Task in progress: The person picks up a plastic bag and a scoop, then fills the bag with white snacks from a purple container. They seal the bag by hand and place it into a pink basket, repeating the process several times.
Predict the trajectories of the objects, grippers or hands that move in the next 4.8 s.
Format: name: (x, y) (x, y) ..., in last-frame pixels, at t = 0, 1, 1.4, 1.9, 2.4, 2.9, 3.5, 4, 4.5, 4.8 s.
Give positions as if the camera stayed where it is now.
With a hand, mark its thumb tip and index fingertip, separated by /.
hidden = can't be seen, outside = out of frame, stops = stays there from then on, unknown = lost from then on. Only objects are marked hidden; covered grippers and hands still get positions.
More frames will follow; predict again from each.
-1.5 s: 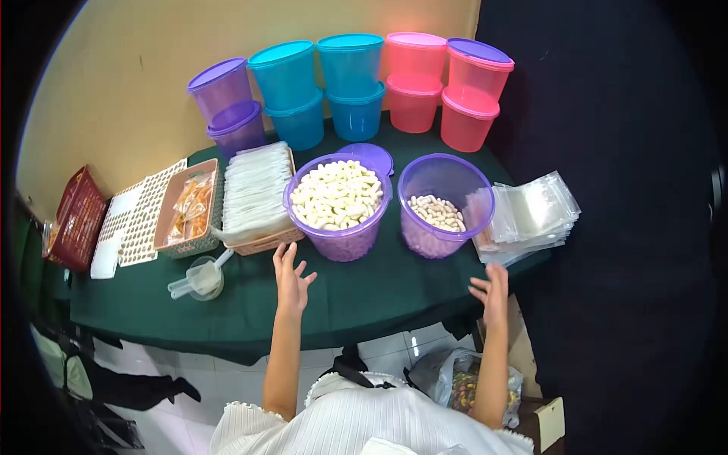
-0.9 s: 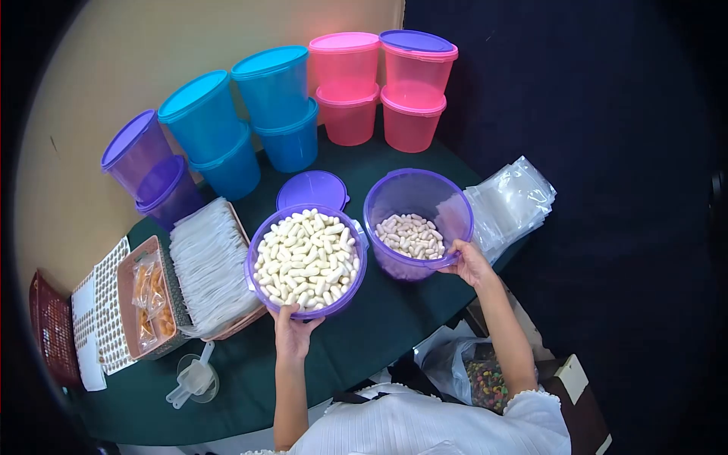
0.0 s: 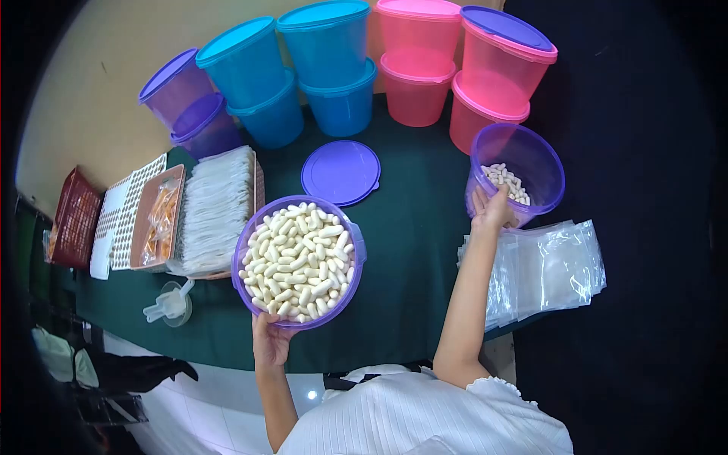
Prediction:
purple tub full of white snacks: (298, 263) (218, 176) (187, 359) (226, 386) (240, 346) (241, 343) (255, 332) (168, 255) (367, 154) (364, 153)
purple tub partly filled with white snacks: (514, 176) (378, 279) (371, 292) stops
round purple lid: (340, 173) (340, 173) (343, 173) (334, 167) (213, 301) (235, 343) (253, 327) (154, 237) (367, 124) (361, 128)
left hand: (272, 315)/(269, 291) (129, 295)/(137, 250) (188, 450)/(170, 413) (244, 439)/(229, 414) (231, 392)/(217, 359) (200, 370)/(216, 353) (223, 373)/(223, 342) (124, 318)/(123, 279) (329, 159)/(340, 147) (335, 161)/(339, 152)
right hand: (500, 181)/(505, 204) (447, 263)/(449, 245) (365, 165)/(386, 159) (348, 173)/(358, 160) (254, 335)/(220, 331) (259, 394)/(234, 386) (246, 302)/(260, 272) (108, 203)/(162, 139) (505, 93)/(509, 89) (526, 48)/(525, 42)

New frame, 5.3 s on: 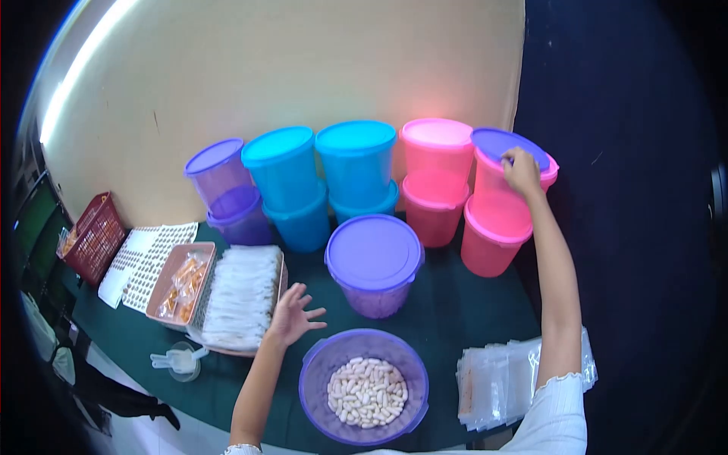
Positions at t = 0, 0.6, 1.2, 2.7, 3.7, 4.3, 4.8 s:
purple tub partly filled with white snacks: (364, 387) (365, 385) (371, 375) (486, 287) stops
round purple lid: (510, 149) (365, 231) (366, 240) stops
left hand: (294, 286)/(305, 285) (308, 399)/(305, 376) (305, 408)/(326, 378) (466, 346)/(474, 349) (189, 393)/(191, 389) (161, 365)/(163, 364) (163, 356)/(165, 352)
right hand: (505, 161)/(504, 158) (376, 270)/(374, 268) (431, 353)/(436, 337) (530, 409)/(520, 401) (317, 441)/(320, 443) (228, 385)/(228, 382) (244, 351)/(247, 352)

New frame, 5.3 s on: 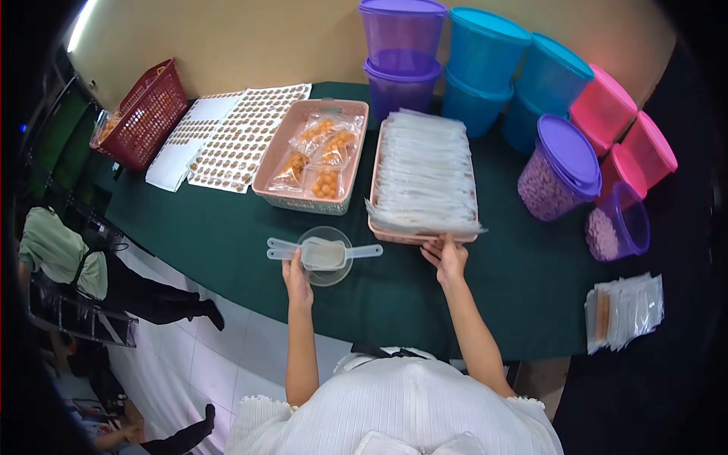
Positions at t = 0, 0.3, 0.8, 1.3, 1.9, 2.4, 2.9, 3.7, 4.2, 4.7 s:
pink basket of empty plastic bags: (424, 176) (427, 182) (448, 227) (448, 227) (448, 227) (448, 227) (451, 232) (427, 214) (427, 215) (447, 239)
translucent plastic scoop: (334, 254) (335, 252) (333, 256) (333, 256) (357, 241) (491, 239) (539, 287) (526, 256) (475, 135) (524, 218)
left hand: (297, 251)/(293, 244) (298, 253)/(292, 246) (284, 268)/(281, 261) (287, 253)/(291, 223) (282, 266)/(279, 253) (287, 258)/(278, 242) (390, 277)/(394, 259) (353, 248)/(357, 236) (468, 300)/(426, 283) (384, 276)/(393, 273)
right hand: (444, 231)/(437, 237) (445, 240)/(439, 246) (469, 304)/(460, 315) (361, 261)/(364, 245) (384, 246)/(387, 239) (503, 273)/(506, 268) (519, 281)/(505, 274) (513, 259)/(504, 257) (487, 148)/(483, 148) (530, 235)/(528, 234)

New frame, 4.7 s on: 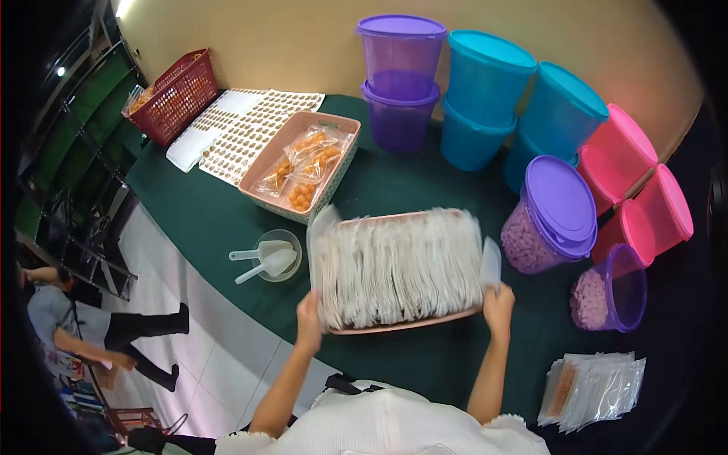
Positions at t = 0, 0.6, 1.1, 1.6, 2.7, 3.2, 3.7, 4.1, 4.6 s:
pink basket of empty plastic bags: (398, 271) (415, 253) (398, 221) (395, 217) (384, 242) stops
translucent plastic scoop: (491, 266) (439, 348) (394, 319) (469, 293) (331, 323) (327, 319) (339, 310) (352, 300) (421, 266)
single clear plastic bag: hidden hidden hidden hidden hidden hidden hidden (364, 318) (375, 280)
left hand: (311, 290)/(328, 290) (421, 160)/(400, 167) (420, 140)/(412, 126) (319, 257)/(320, 246) (316, 301)/(298, 284) (331, 311)/(299, 287) (335, 303)/(303, 287) (335, 300)/(305, 286) (324, 313)/(300, 289)
right hand: (490, 287)/(490, 285) (405, 342)/(404, 330) (358, 300)/(350, 292) (440, 291)/(450, 275) (341, 316)/(344, 306) (344, 314)/(339, 305) (350, 306)/(351, 300) (365, 299)/(360, 292) (390, 279)/(392, 281)

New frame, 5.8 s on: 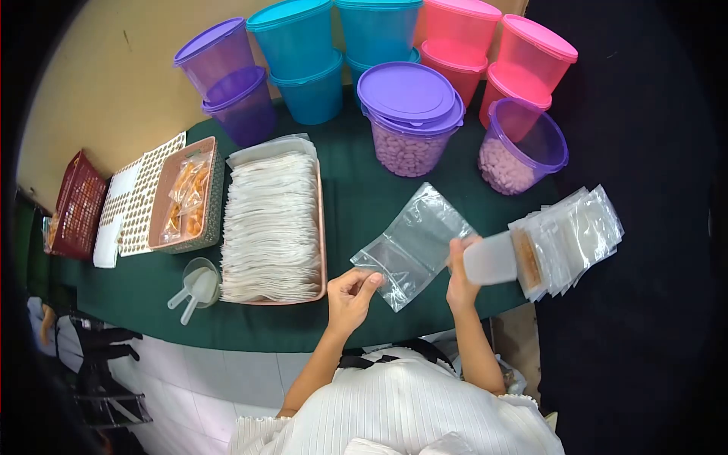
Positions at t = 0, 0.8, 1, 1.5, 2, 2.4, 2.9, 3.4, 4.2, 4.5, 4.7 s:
purple tub partly filled with white snacks: (521, 148) (521, 148) (521, 148) (521, 148) (521, 148) (521, 148) (521, 148) (513, 153) (430, 264) stops
translucent plastic scoop: (490, 258) (517, 268) (554, 245) (540, 254) (482, 275) (448, 311) (543, 164) (505, 179) (419, 297) (427, 249) (419, 237)
single clear plastic bag: (414, 246) (461, 264) (474, 254) (438, 264) (388, 281) (403, 278) (436, 262) (423, 276) (313, 300) (358, 322) (372, 326)
left hand: (379, 275)/(381, 278) (500, 277)/(480, 286) (469, 263)/(461, 255) (367, 259)/(364, 277) (420, 336)/(427, 245) (433, 298)/(441, 249) (460, 276)/(425, 238) (457, 283)/(397, 252) (342, 316)/(298, 270) (372, 355)/(359, 295) (381, 363)/(373, 300)
right hand: (446, 246)/(454, 245) (492, 275)/(492, 260) (511, 255)/(509, 245) (494, 265)/(493, 258) (444, 283)/(446, 278) (444, 310)/(455, 293) (539, 178)/(543, 168) (522, 184)/(515, 172) (451, 339)/(430, 287) (456, 252)/(456, 241) (446, 235)/(440, 229)

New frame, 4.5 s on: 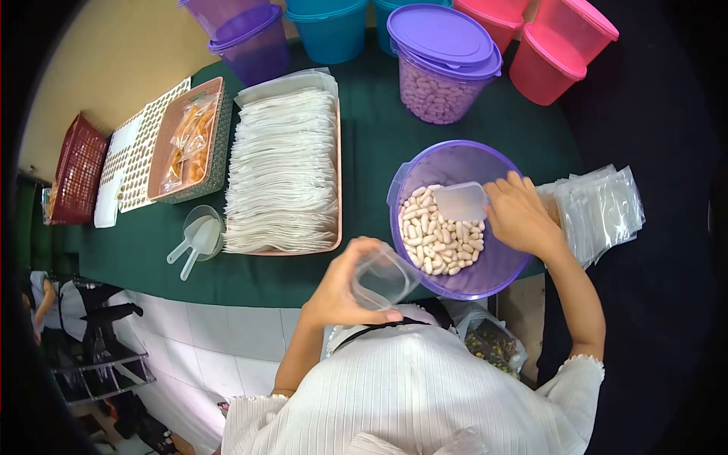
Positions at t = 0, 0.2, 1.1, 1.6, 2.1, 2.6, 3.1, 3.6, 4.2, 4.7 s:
purple tub partly filled with white snacks: (461, 220) (461, 220) (449, 249) (463, 221) stops
translucent plastic scoop: (463, 201) (451, 187) (459, 237) (461, 209) (448, 202) (457, 202) (443, 235) (490, 223) (547, 168) (515, 182)
single clear plastic bag: (384, 280) (399, 285) (316, 327) (249, 303) (330, 292) (413, 302) (410, 299) (340, 358) (489, 213) (477, 208)
left hand: (398, 320)/(386, 248) (406, 329)/(402, 255) (354, 351)/(302, 300) (277, 332)/(244, 272) (343, 332)/(338, 256) (431, 335)/(416, 267) (424, 340)/(414, 263) (364, 447)/(277, 306) (510, 241)/(460, 176) (500, 228)/(455, 175)
right hand: (492, 207)/(492, 196) (479, 189)/(473, 181) (440, 194)/(447, 174) (456, 228)/(482, 220) (465, 224)/(475, 212) (469, 196)/(466, 190) (472, 229)/(464, 215) (531, 219)/(515, 200) (586, 163)/(572, 144) (557, 189)/(558, 183)

